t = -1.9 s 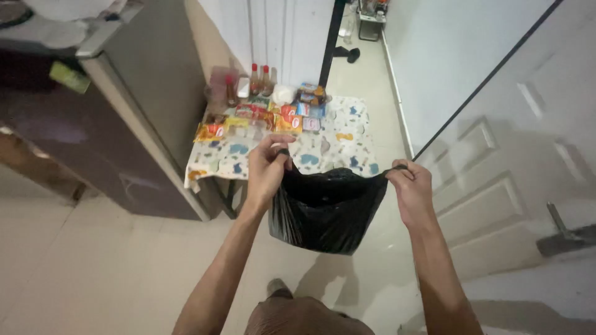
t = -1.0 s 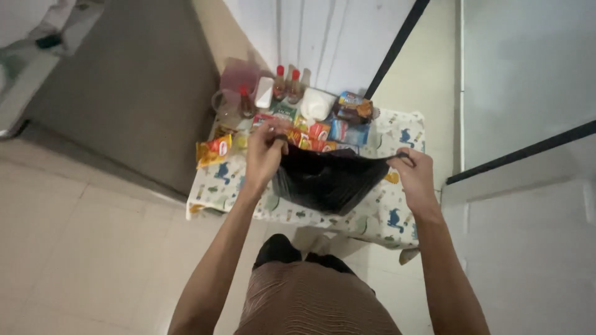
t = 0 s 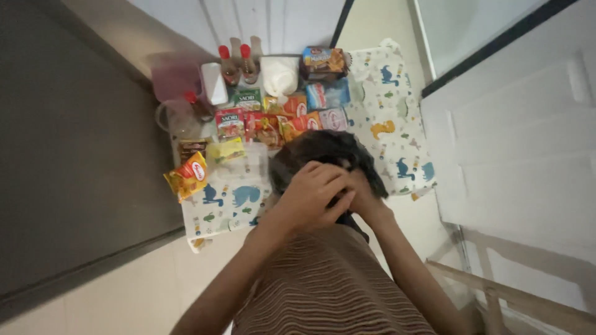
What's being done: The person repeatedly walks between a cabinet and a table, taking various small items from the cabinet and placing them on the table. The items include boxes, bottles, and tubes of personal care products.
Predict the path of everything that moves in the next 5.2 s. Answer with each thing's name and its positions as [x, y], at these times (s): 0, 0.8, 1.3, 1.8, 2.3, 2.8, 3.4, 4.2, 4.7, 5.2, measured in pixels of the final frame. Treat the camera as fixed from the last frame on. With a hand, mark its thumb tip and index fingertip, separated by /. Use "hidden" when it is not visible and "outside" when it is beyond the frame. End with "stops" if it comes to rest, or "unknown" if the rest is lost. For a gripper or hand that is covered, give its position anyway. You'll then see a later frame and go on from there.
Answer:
black plastic bag of rice: [326, 160] [332, 169] [334, 166] [330, 165] [346, 168] [333, 168] [328, 159] [331, 162] [327, 165] [325, 167]
left hand: [349, 197]/[349, 187] [320, 175]/[321, 166] [320, 176]/[321, 157] [294, 187]/[298, 174] [278, 177]/[284, 158] [296, 181]/[292, 181] [294, 171]/[300, 134] [310, 170]/[313, 138] [299, 182]/[295, 144] [303, 170]/[304, 144]
right hand: [333, 188]/[332, 179] [343, 171]/[340, 162] [345, 166]/[344, 158] [336, 178]/[346, 154] [382, 154]/[399, 156] [359, 169]/[363, 155] [354, 173]/[354, 142] [364, 176]/[358, 135] [356, 179]/[361, 147] [347, 173]/[344, 155]

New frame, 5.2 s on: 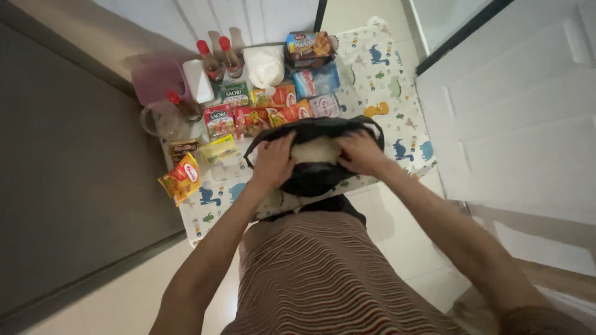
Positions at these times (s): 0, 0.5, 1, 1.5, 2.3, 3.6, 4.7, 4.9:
black plastic bag of rice: [317, 155] [320, 154] [320, 154] [317, 158] [285, 171] stops
left hand: [296, 161]/[294, 135] [297, 179]/[286, 136] [314, 174]/[305, 138] [309, 183]/[299, 149] [360, 253]/[363, 239] outside outside outside
right hand: [341, 160]/[336, 141] [345, 181]/[351, 141] [333, 171]/[338, 136] [349, 175]/[370, 155] [428, 325]/[422, 311] outside outside outside

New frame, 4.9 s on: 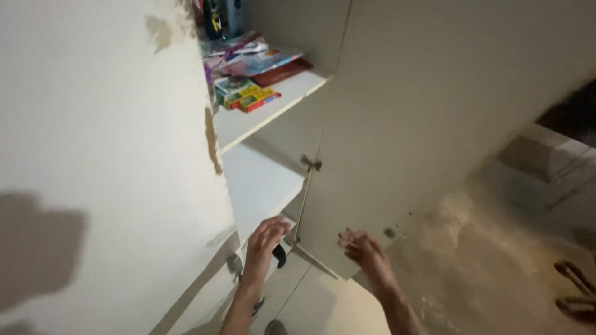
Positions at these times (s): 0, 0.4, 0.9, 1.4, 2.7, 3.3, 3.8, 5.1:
pink and blue baby wipes pack: [264, 62] [264, 62] [273, 44] [270, 41] [239, 285] outside hidden hidden
left hand: [280, 227]/[284, 219] [289, 183]/[292, 176] [291, 170]/[291, 167] [283, 171]/[284, 167] [228, 321]/[206, 309] outside unknown
right hand: [361, 234]/[348, 228] [340, 133]/[337, 130] [295, 58]/[294, 48] [291, 46]/[289, 37] [273, 273]/[264, 261] outside outside unknown

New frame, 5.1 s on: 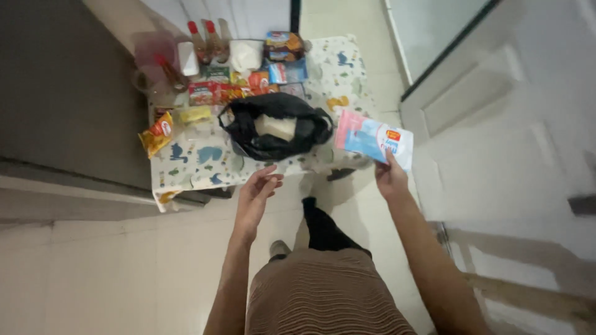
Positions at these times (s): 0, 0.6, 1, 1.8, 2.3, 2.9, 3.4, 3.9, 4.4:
pink and blue baby wipes pack: [374, 139] [320, 66] [313, 59] [324, 57] [324, 57] hidden hidden hidden hidden
left hand: [273, 180]/[275, 168] [265, 102]/[261, 93] [270, 102]/[266, 93] [267, 122]/[272, 115] [301, 200]/[311, 194] outside outside outside unknown
right hand: [388, 149]/[388, 146] [332, 63]/[329, 66] [320, 58]/[325, 61] [350, 185]/[356, 179] [370, 322]/[372, 314] outside outside outside unknown

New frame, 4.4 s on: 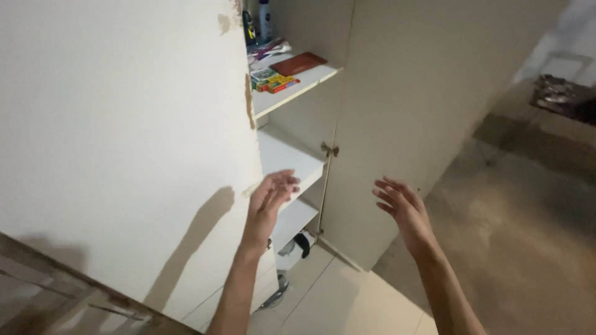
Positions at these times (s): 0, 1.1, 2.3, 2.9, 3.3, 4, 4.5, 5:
light blue Nivea bottle: [265, 20] [265, 20] outside [298, 248] outside hidden hidden hidden
left hand: [290, 186]/[295, 173] [307, 58]/[302, 51] [253, 64]/[241, 48] [280, 271]/[269, 263] outside unknown
right hand: [392, 190]/[384, 180] [290, 37]/[292, 25] outside [303, 222]/[294, 228] outside unknown

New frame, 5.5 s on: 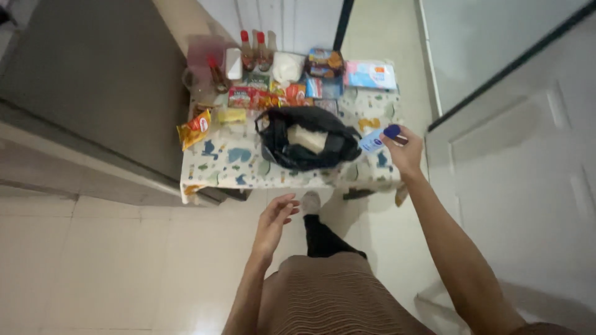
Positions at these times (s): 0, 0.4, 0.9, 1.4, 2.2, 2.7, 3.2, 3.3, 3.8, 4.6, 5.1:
light blue Nivea bottle: [379, 139] [357, 87] [356, 82] [350, 90] [350, 90] hidden hidden hidden hidden hidden hidden
left hand: [290, 204]/[295, 195] [291, 153]/[293, 147] [297, 140]/[299, 137] [301, 136]/[306, 133] [330, 210]/[338, 212] outside outside outside unknown
right hand: [382, 137]/[388, 128] [355, 97]/[358, 88] [352, 96]/[356, 83] [389, 170]/[391, 169] outside outside outside outside unknown

